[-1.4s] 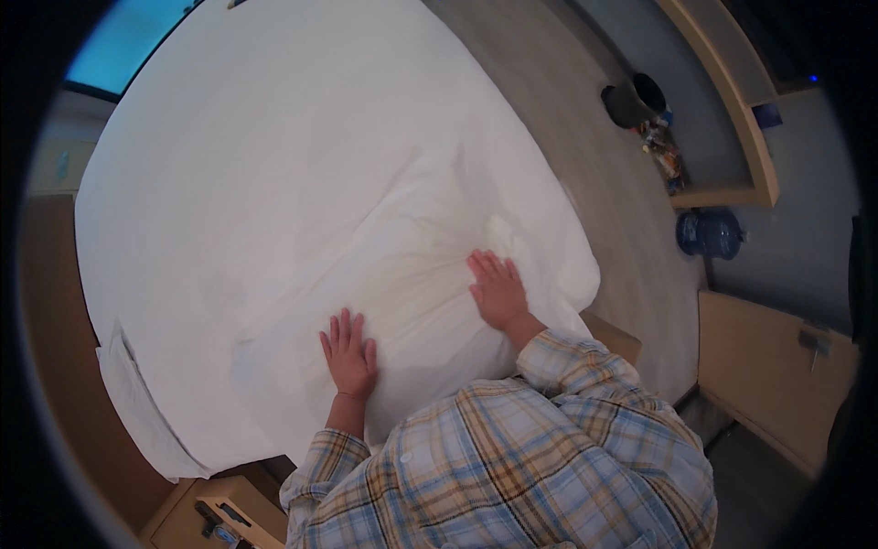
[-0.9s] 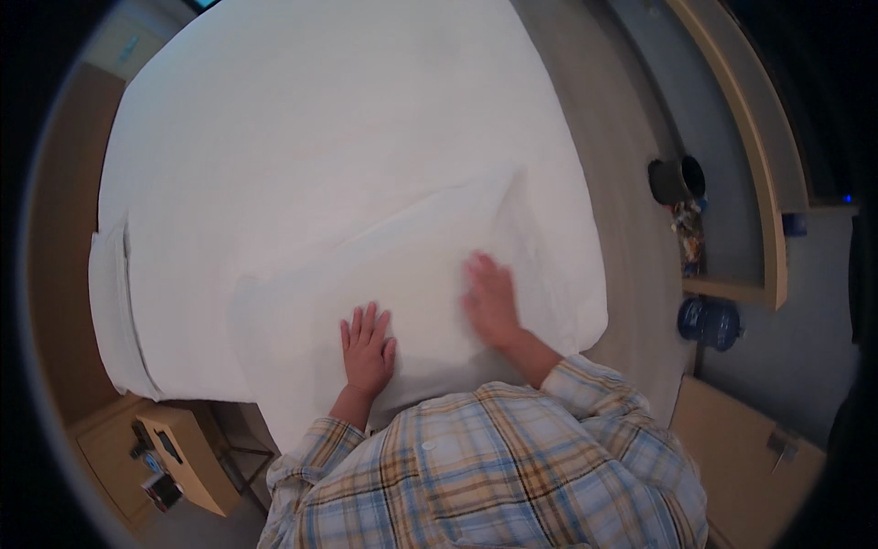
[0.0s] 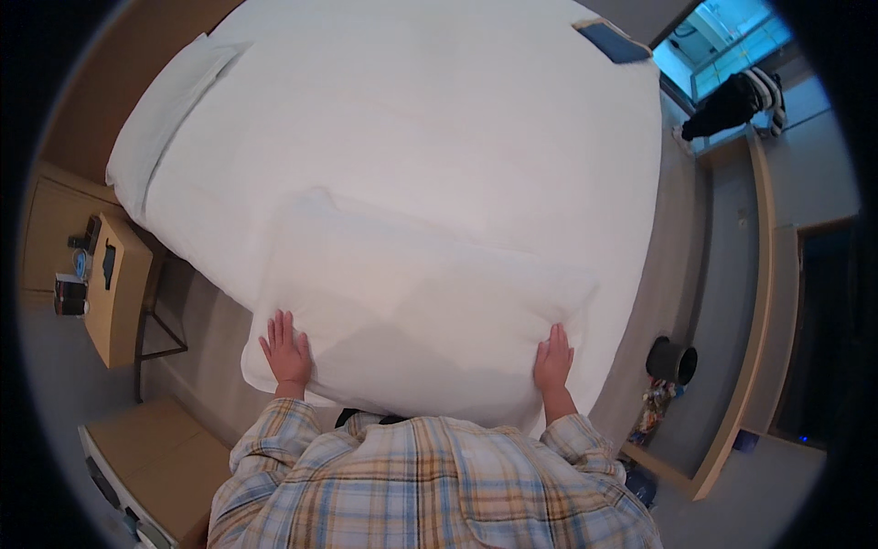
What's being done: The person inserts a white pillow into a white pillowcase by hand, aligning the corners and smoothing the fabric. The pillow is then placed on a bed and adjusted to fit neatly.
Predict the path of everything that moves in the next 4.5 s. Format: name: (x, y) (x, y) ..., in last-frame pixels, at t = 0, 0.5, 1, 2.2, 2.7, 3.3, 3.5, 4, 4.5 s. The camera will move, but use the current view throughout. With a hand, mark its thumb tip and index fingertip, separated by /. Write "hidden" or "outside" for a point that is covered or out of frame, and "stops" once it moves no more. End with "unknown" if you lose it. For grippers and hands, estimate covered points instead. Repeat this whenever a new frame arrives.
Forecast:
white pillow in pillowcase: (418, 313) (418, 313) (406, 316) (400, 256) stops
left hand: (304, 336)/(290, 311) (373, 299)/(375, 272) (279, 287)/(286, 292) (297, 217)/(296, 194) (303, 227)/(304, 203) (358, 242)/(362, 212) (375, 248)/(383, 219) (387, 246)/(394, 224) (388, 246)/(394, 225)
right hand: (541, 344)/(557, 326) (382, 309)/(383, 276) (452, 262)/(469, 247) (356, 245)/(360, 215) (466, 303)/(486, 282) (373, 253)/(383, 224) (407, 243)/(419, 219) (468, 247)/(482, 227) (464, 243)/(479, 223)

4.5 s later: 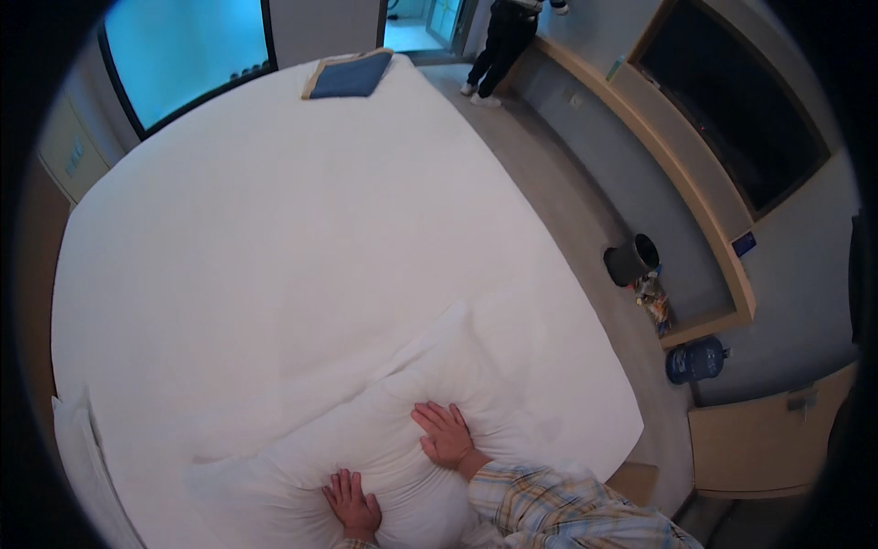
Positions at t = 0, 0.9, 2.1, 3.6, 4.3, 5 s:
white pillow in pillowcase: (377, 453) (377, 453) (377, 453) (365, 464) (333, 516) (42, 342)
left hand: (372, 493)/(356, 474) (403, 531)/(387, 509) (453, 533)/(430, 514) outside outside (85, 471)/(81, 461)
right hand: (423, 438)/(414, 411) (409, 523)/(392, 503) (473, 522)/(455, 509) (441, 517)/(426, 507) outside unknown

